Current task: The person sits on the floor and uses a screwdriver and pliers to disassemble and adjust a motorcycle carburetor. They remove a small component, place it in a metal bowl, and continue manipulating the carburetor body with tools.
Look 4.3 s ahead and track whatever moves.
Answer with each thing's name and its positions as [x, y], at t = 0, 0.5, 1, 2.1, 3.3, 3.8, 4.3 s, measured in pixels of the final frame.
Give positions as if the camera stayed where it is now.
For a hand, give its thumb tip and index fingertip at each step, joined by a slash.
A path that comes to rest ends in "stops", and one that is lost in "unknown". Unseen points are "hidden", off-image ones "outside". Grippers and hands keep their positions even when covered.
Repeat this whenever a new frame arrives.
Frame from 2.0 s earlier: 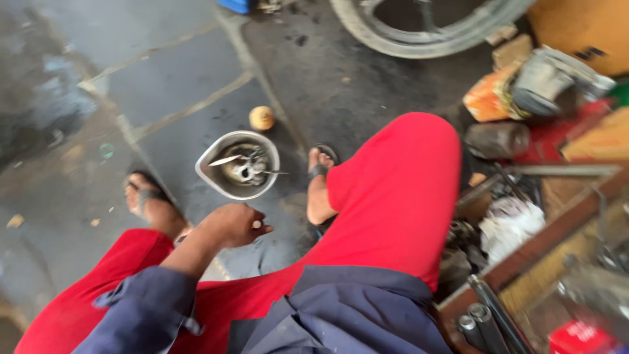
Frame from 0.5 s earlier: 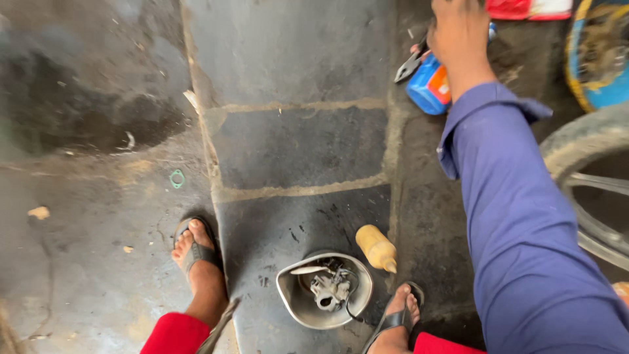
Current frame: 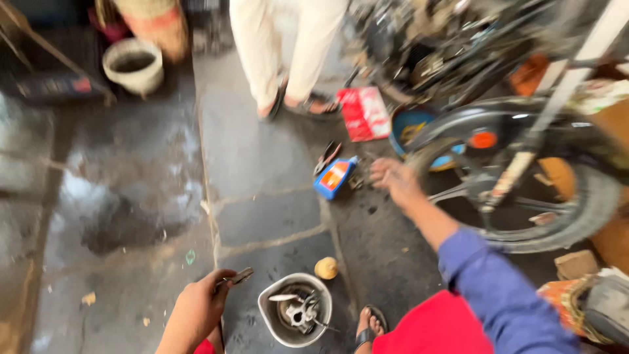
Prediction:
locking pliers: [234, 279] outside [285, 346] [275, 296] [278, 307] [285, 300] [279, 273]
T-handle wrench: hidden [322, 251] [263, 286] [284, 269] [267, 288] [276, 272] [312, 235]
left hand: [229, 284]/[232, 274] outside/[249, 339] outside/[272, 334] [273, 298]/[256, 310] [278, 306]/[258, 314] [280, 297]/[260, 307] [274, 268]/[256, 276]
right hand: [378, 173]/[371, 161] [332, 311]/[326, 289] [308, 347]/[293, 338] [308, 313]/[299, 290] [304, 323]/[294, 295] [306, 316]/[300, 287] [315, 284]/[313, 258]

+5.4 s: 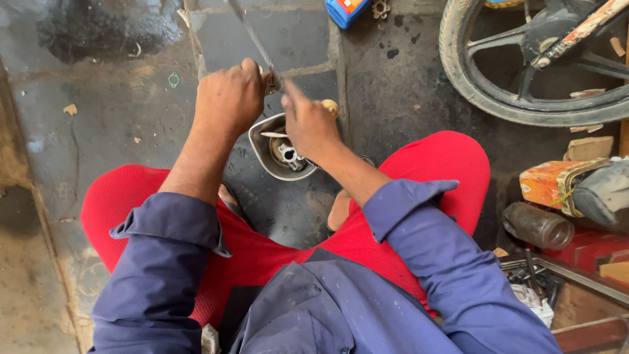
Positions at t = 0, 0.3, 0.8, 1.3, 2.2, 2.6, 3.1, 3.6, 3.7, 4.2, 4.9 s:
locking pliers: [269, 82] [269, 77] [273, 83] [279, 80] [277, 77] [280, 78] [287, 78] [306, 83] [297, 88] [267, 62] [335, 86]
T-handle wrench: [258, 44] [266, 61] [308, 45] [280, 55] [293, 65] [295, 65] [296, 73] [297, 79] [318, 67] [336, 86] [371, 123]
small metal carburetor component: hidden hidden hidden hidden hidden hidden hidden hidden hidden [228, 44] [280, 102]
left hand: [268, 70]/[244, 79] [264, 70]/[242, 77] [271, 71]/[249, 78] [273, 72]/[250, 80] [271, 67]/[250, 74] [277, 68]/[256, 71] [281, 73]/[258, 81] [283, 79]/[261, 84] [275, 73]/[254, 85] [233, 47]/[226, 59] [290, 107]/[281, 112]
right hand: [285, 90]/[285, 67] [291, 97]/[290, 76] [308, 95]/[309, 67] [299, 97]/[298, 77] [304, 96]/[307, 75] [308, 104]/[306, 91] [303, 101]/[302, 85] [314, 101]/[316, 86] [325, 90]/[327, 79] [380, 102]/[375, 106] [393, 85]/[309, 95]

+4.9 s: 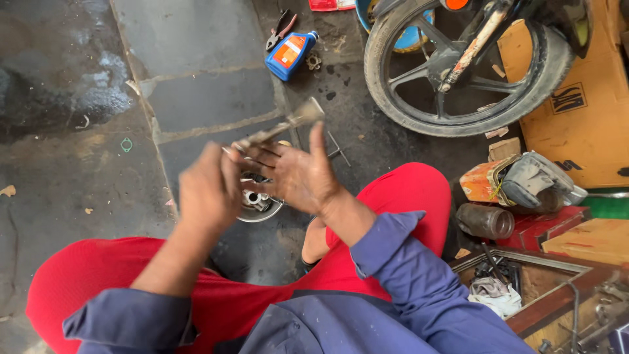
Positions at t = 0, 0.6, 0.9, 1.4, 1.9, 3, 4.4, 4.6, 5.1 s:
locking pliers: [275, 129] [338, 162] [365, 153] [355, 154] [329, 176] [305, 158] [296, 179] [304, 166] [300, 217]
motorcycle carburetor: [255, 200] [255, 200] [255, 200] [255, 200] [259, 204] [264, 218] [195, 195] [188, 192] [173, 195]
small metal carburetor component: [226, 150] [290, 225] [291, 220] hidden hidden hidden hidden hidden hidden
left hand: [236, 154]/[228, 160] [295, 231]/[290, 219] [292, 226]/[303, 209] [237, 227]/[229, 217] [269, 224]/[252, 192] [265, 250]/[264, 206] [231, 202]/[193, 185] [224, 202]/[197, 181] [209, 198]/[182, 181]
right hand: [326, 121]/[252, 141] [339, 225]/[305, 183] [349, 218]/[321, 174] [343, 189]/[326, 165] [322, 219]/[306, 192] [304, 187]/[290, 174] [289, 205]/[291, 193] [314, 201]/[302, 172] [304, 263]/[286, 263]

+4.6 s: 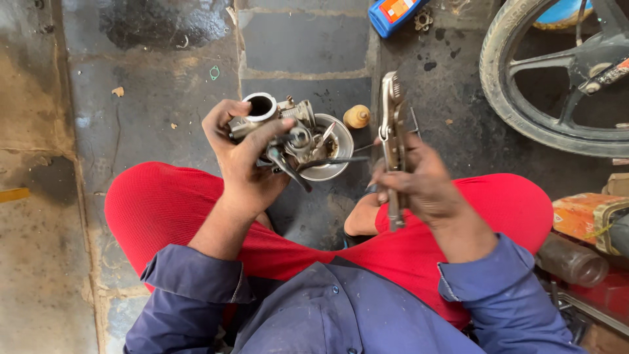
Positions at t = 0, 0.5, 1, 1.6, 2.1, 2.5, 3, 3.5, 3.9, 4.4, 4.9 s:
locking pliers: [392, 138] [371, 190] [351, 209] [359, 206] [352, 210] [342, 218] [344, 223] [351, 221] [356, 201] [351, 208] [351, 212]
motorcycle carburetor: [280, 135] [252, 134] [257, 138] [261, 142] [265, 145] [264, 145] [275, 148] [277, 146] [264, 142] [245, 158] [240, 158]
left hand: [301, 152]/[283, 124] [289, 144]/[271, 121] [300, 141]/[299, 131] [304, 141]/[305, 128] [310, 149]/[314, 133] [312, 148]/[308, 134] [318, 148]/[320, 140] [317, 143]/[320, 134] [312, 172]/[257, 69] [286, 166]/[287, 121] [293, 160]/[283, 119]
right hand: [392, 178]/[387, 144] [362, 238]/[344, 230] [356, 254]/[333, 257] [365, 245]/[340, 235] [354, 244]/[335, 246] [339, 252]/[324, 264] [331, 269]/[331, 269] [322, 270]/[343, 270] [334, 251]/[354, 248] [332, 249]/[336, 252] [346, 249]/[348, 260]

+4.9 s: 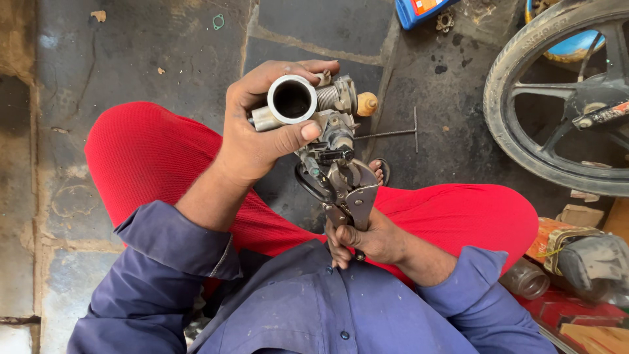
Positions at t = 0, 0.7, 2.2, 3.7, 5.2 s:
locking pliers: [352, 199] [341, 204] [338, 204] [362, 195] [331, 204]
motorcycle carburetor: [313, 116] [308, 115] [311, 115] [296, 111] [300, 119]
left hand: [318, 133]/[315, 87] [313, 133]/[313, 92] [314, 130]/[312, 88] [302, 125]/[289, 85] [311, 136]/[300, 93]
right hand: [343, 235]/[339, 246] [337, 246]/[330, 242] [333, 252]/[314, 248] [374, 237]/[333, 227] [318, 246]/[300, 238]

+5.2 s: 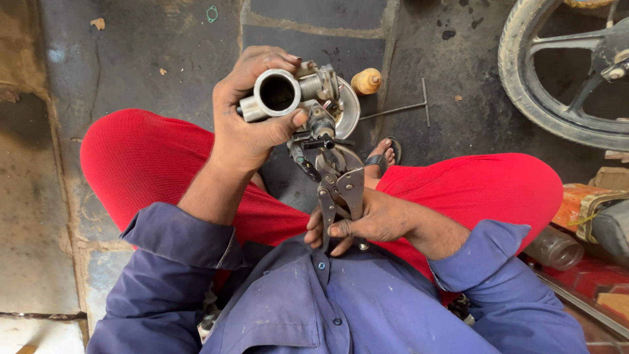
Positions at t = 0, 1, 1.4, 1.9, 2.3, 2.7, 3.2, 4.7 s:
locking pliers: [341, 189] [340, 188] [342, 196] [346, 196] [333, 198] [316, 183] [316, 183] [357, 165]
motorcycle carburetor: [297, 104] [304, 105] [312, 113] [317, 116] [291, 127] [276, 111] [269, 110] [249, 93]
left hand: [310, 121]/[294, 77] [316, 121]/[301, 77] [323, 132]/[308, 86] [326, 138]/[313, 90] [303, 135]/[290, 94] [284, 118]/[267, 85] [282, 91]/[269, 75] [253, 65]/[247, 59]
right hand: [331, 233]/[313, 226] [328, 235]/[314, 237] [325, 235]/[322, 247] [323, 229]/[328, 245] [310, 237]/[321, 245] [296, 225]/[317, 230] [308, 213]/[314, 204] [361, 197]/[352, 181]

